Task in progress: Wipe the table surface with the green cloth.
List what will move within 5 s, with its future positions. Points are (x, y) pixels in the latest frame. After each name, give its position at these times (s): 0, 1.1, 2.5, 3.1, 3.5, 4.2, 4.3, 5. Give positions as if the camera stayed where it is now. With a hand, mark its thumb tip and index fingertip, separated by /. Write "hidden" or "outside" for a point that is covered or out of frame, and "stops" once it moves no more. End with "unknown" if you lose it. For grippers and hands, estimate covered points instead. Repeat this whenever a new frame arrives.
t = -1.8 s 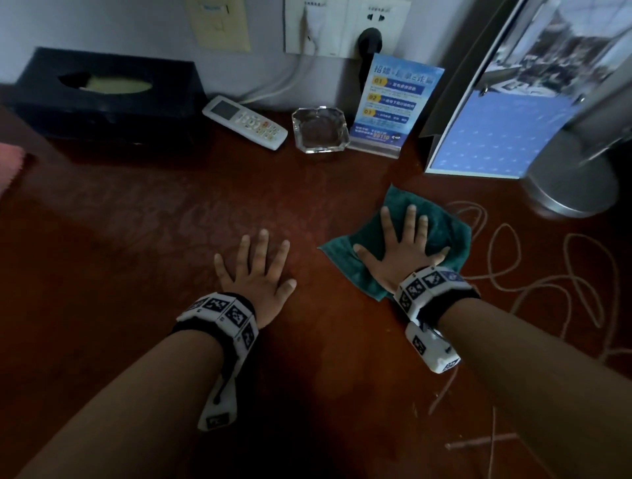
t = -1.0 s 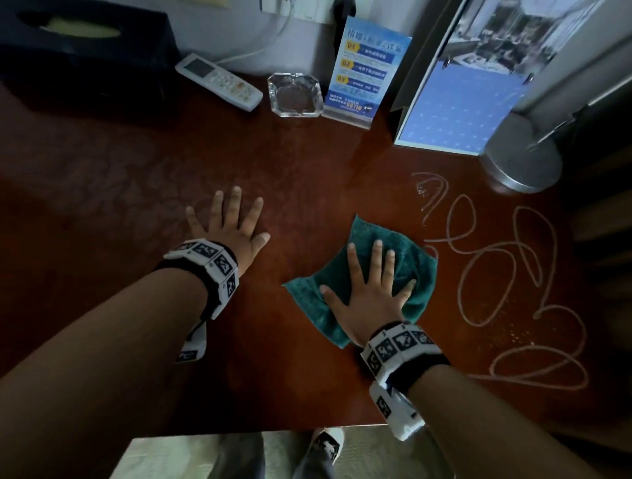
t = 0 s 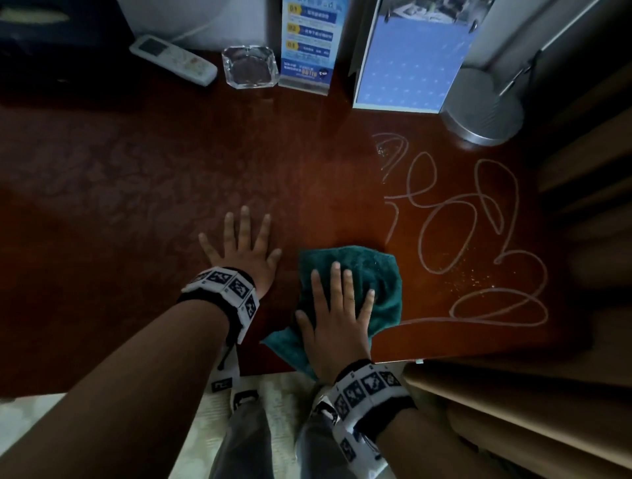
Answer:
green cloth: (341, 304) (372, 302) (370, 207) (360, 163) (379, 149) (396, 158) (404, 158) (425, 210)
left hand: (279, 244)/(264, 214) (281, 238)/(266, 212) (324, 213)/(315, 181) (329, 204)/(315, 179) (328, 211)/(313, 183) (328, 210)/(315, 181) (329, 208)/(316, 179) (326, 214)/(316, 184)
right hand: (299, 309)/(317, 276) (343, 313)/(355, 274) (347, 221)/(338, 194) (335, 164)/(341, 141) (351, 138)/(375, 123) (377, 156)/(388, 126) (385, 155)/(399, 128) (389, 209)/(423, 181)

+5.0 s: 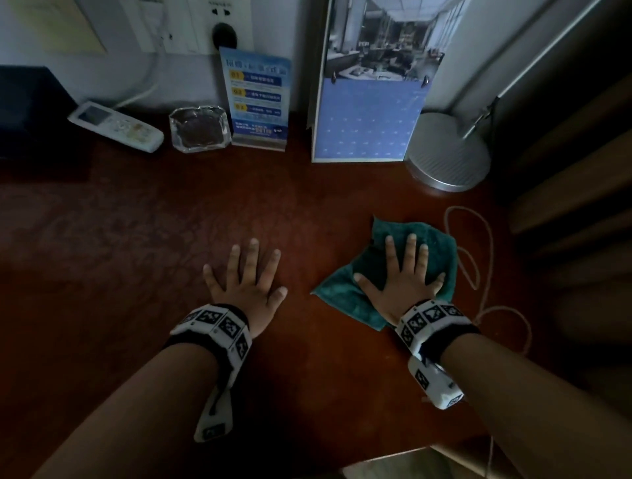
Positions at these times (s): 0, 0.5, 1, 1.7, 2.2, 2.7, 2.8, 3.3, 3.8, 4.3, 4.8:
green cloth: (393, 270) (395, 323) (410, 371) (439, 368) (449, 367) (469, 355) (470, 353) (460, 314) (453, 263) (450, 232) (476, 230)
left hand: (286, 284)/(274, 249) (287, 284)/(273, 248) (339, 306)/(332, 266) (355, 313)/(344, 276) (355, 312)/(344, 276) (355, 311)/(345, 274) (358, 305)/(345, 272) (387, 295)/(379, 259) (396, 293)/(380, 260) (403, 293)/(381, 261) (396, 295)/(380, 262)
right hand: (354, 273)/(390, 236) (360, 332)/(388, 284) (384, 390)/(392, 328) (420, 400)/(413, 354) (419, 380)/(421, 342) (446, 372)/(435, 335) (447, 369)/(433, 331) (441, 331)/(421, 300) (433, 278)/(418, 245) (423, 235)/(423, 207) (449, 228)/(454, 204)

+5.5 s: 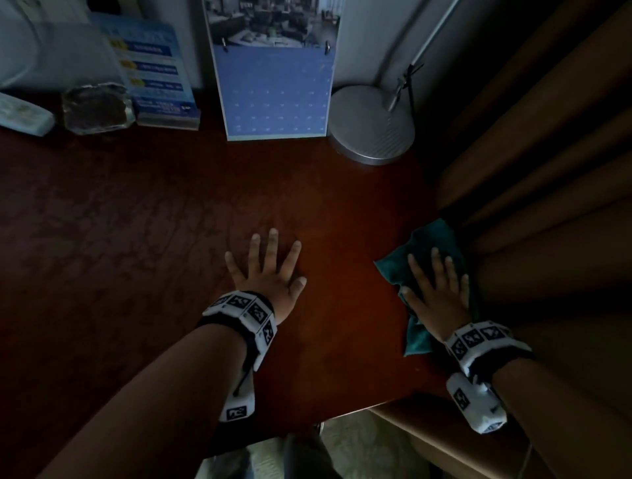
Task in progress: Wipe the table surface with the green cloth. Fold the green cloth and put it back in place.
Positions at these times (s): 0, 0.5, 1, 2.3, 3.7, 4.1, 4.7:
green cloth: (429, 284) (446, 328) (437, 358) outside hidden hidden hidden
left hand: (305, 274)/(296, 240) (305, 274)/(296, 239) (279, 276)/(284, 256) outside unknown
right hand: (404, 288)/(411, 255) (422, 332)/(434, 296) (387, 378)/(398, 364) outside unknown

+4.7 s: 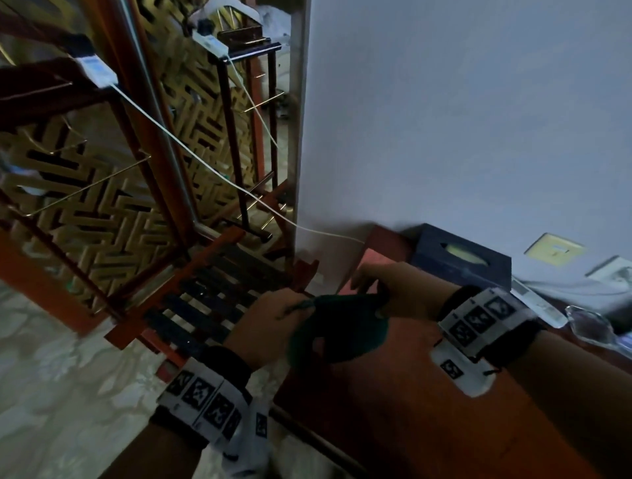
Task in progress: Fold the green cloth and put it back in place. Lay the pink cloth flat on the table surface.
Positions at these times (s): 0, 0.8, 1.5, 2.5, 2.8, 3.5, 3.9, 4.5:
green cloth: (339, 329) (340, 339) (327, 381) (328, 372) (330, 369) (338, 360) stops
pink cloth: (367, 269) (367, 269) (367, 269) (371, 286) (383, 295) (461, 361) (469, 327) (467, 281)
left hand: (316, 302)/(310, 317) (316, 364)/(319, 364) (299, 408)/(291, 387) (314, 406)/(319, 380) (336, 333)/(339, 314) (460, 359)/(467, 338) (448, 308)/(457, 300) (438, 235)/(441, 238)
right hand: (374, 307)/(350, 286) (378, 306)/(371, 304) (356, 343)/(346, 324) (372, 320)/(367, 315) (404, 297)/(409, 295) (482, 335)/(475, 319) (529, 337)/(520, 327) (524, 270)/(531, 273)

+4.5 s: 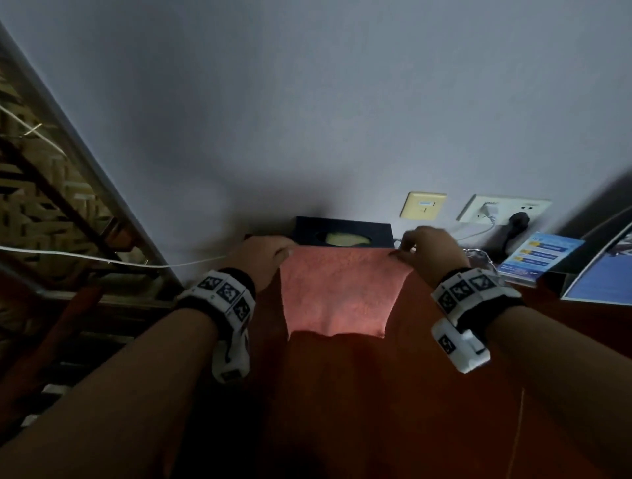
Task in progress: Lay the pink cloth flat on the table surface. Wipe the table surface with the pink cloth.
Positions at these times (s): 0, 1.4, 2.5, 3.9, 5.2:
pink cloth: (341, 290) (314, 321) (313, 315) (361, 308) (317, 360)
left hand: (289, 249)/(298, 247) (265, 347)/(255, 318) (304, 340)/(303, 308) (277, 344)/(270, 312) (278, 342)/(269, 312)
right hand: (393, 255)/(402, 254) (293, 331)/(292, 300) (319, 330)/(331, 300) (334, 303)/(344, 281) (283, 404)/(291, 356)

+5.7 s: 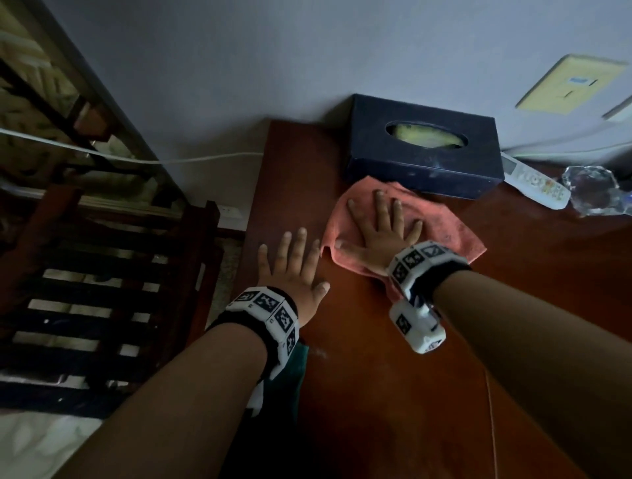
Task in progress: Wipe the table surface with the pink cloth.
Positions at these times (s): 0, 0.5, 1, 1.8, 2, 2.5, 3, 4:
pink cloth: (400, 232) (403, 327) (408, 362) (410, 293) (406, 350) (417, 463) (413, 426) outside
left hand: (325, 279)/(314, 240) (326, 278)/(316, 237) (327, 278)/(315, 237) (330, 277)/(318, 238) (331, 275)/(316, 235) (356, 338)/(353, 293) (361, 349)/(358, 302) (360, 340)/(357, 298)
right hand: (335, 243)/(350, 202) (338, 373)/(349, 310) (334, 394)/(348, 336) (339, 319)/(354, 268) (334, 387)/(347, 327) outside/(361, 427) (337, 453)/(363, 374) outside/(356, 471)

